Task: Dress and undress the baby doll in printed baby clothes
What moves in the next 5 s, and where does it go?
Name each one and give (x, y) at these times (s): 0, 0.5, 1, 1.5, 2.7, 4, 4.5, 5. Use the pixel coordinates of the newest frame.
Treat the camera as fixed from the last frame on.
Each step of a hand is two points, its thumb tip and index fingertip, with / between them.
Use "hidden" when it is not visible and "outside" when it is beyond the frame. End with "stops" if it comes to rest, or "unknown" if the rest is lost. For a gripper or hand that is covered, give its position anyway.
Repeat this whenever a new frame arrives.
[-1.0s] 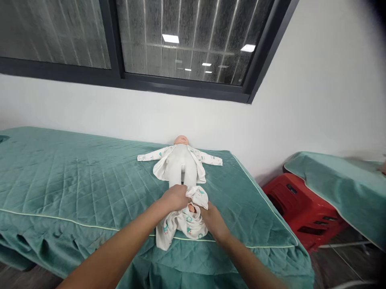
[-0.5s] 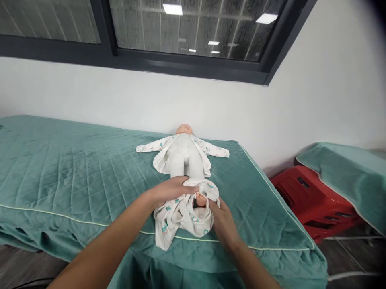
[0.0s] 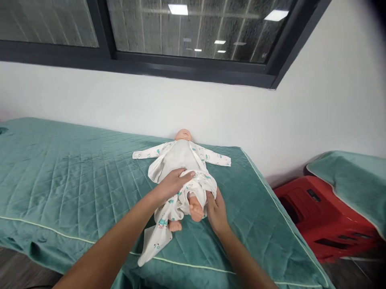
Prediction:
printed white baby pants: (183, 198) (184, 190) (178, 187) (178, 188) (172, 186) (178, 197) (180, 225) (171, 229)
left hand: (196, 171)/(194, 180) (181, 157)/(182, 160) (174, 164)/(176, 157) (178, 167)/(183, 162) (172, 160)/(177, 166) (173, 173)/(178, 169) (171, 228)/(177, 214) (162, 239)/(161, 235)
right hand: (208, 189)/(205, 179) (201, 184)/(203, 180) (179, 164)/(179, 166) (187, 158)/(180, 163) (171, 184)/(168, 178) (172, 182)/(168, 179) (177, 205)/(179, 204) (172, 213)/(174, 207)

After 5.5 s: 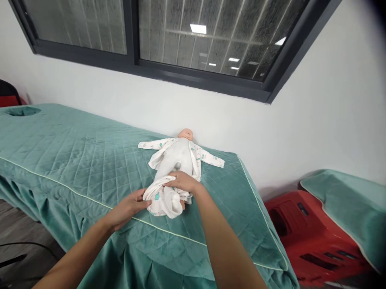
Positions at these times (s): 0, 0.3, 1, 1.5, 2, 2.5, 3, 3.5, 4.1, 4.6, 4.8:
printed white baby pants: (166, 198) (166, 194) (170, 181) (172, 178) (171, 176) (172, 170) (174, 173) stops
left hand: (155, 202)/(159, 195) (153, 187)/(154, 185) (157, 166)/(160, 162) (159, 165)/(161, 163) (169, 151)/(170, 154) (173, 148)/(168, 151) (169, 145)/(165, 149) (164, 141)/(163, 145) (148, 145)/(147, 147) (163, 144)/(165, 141) (164, 142)/(164, 140)
right hand: (163, 185)/(165, 184) (164, 182)/(165, 182) (169, 170)/(168, 169) (178, 158)/(178, 160) (183, 158)/(183, 156) (186, 156)/(183, 152) (191, 153)/(194, 155) (194, 152)/(196, 157) (214, 166)/(217, 165) (198, 159)/(198, 152) (199, 160)/(202, 152)

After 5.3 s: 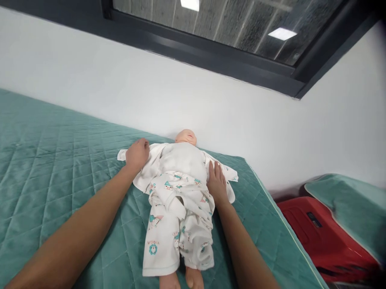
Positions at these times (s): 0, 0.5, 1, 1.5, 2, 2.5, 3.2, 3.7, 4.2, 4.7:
printed white baby pants: (180, 218) (180, 218) (182, 217) (183, 218) (181, 222) (187, 216) (187, 210) (185, 215) (184, 216) (181, 216)
left hand: (147, 145)/(148, 143) (156, 187)/(160, 182) (153, 201)/(155, 200) (151, 188)/(152, 187) (146, 177)/(148, 177) (188, 180)/(183, 177) (174, 156)/(165, 161) (170, 166)/(164, 169) (160, 191)/(161, 180) (159, 176)/(159, 171)
right hand: (206, 178)/(211, 162) (203, 192)/(204, 175) (211, 215)/(202, 208) (214, 202)/(209, 203) (196, 169)/(195, 177) (195, 170)/(195, 184) (206, 170)/(197, 171) (206, 171)/(207, 182) (205, 185)/(208, 190) (206, 186)/(204, 183)

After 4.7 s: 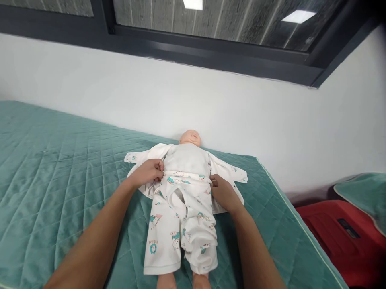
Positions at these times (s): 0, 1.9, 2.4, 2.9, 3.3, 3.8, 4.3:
printed white baby pants: (182, 217) (180, 210) (180, 209) (180, 210) (181, 211) (179, 215) (182, 204)
right hand: (211, 187)/(209, 184) (204, 184)/(204, 178) (203, 182)/(200, 174) (206, 184)/(203, 178) (212, 174)/(212, 173) (198, 183)/(204, 179) (200, 160)/(206, 166)

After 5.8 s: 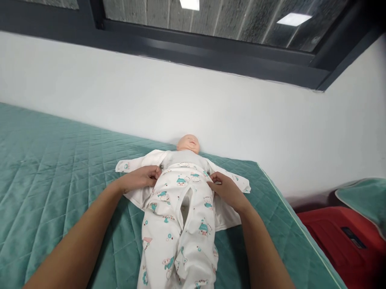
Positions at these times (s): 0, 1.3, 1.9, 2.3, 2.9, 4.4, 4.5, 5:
printed white baby pants: (182, 221) (179, 225) (180, 227) (178, 227) (176, 227) stops
left hand: (159, 184)/(160, 180) (168, 176)/(171, 175) (166, 181)/(175, 178) (168, 177)/(171, 176) (170, 179)/(174, 174) unknown
right hand: (208, 182)/(211, 183) (202, 181)/(200, 175) (204, 188)/(199, 181) (203, 186)/(199, 183) (201, 186)/(194, 180) (199, 179)/(197, 179) (200, 180)/(198, 180) (205, 180)/(203, 175)

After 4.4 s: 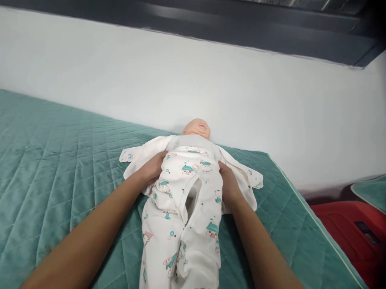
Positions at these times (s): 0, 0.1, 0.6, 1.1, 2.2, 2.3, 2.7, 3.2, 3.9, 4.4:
printed white baby pants: (184, 215) (184, 215) (184, 214) (184, 211) (182, 215) (182, 214) (183, 202) (183, 205) (183, 210) (184, 204)
right hand: (208, 169)/(205, 169) (209, 170)/(207, 170) (214, 171)/(212, 165) (217, 163)/(217, 161) (204, 160)/(208, 159) (200, 156)/(206, 154) (197, 146)/(205, 152) (205, 141)/(205, 141) (208, 157)/(211, 160) (210, 146)/(214, 155)

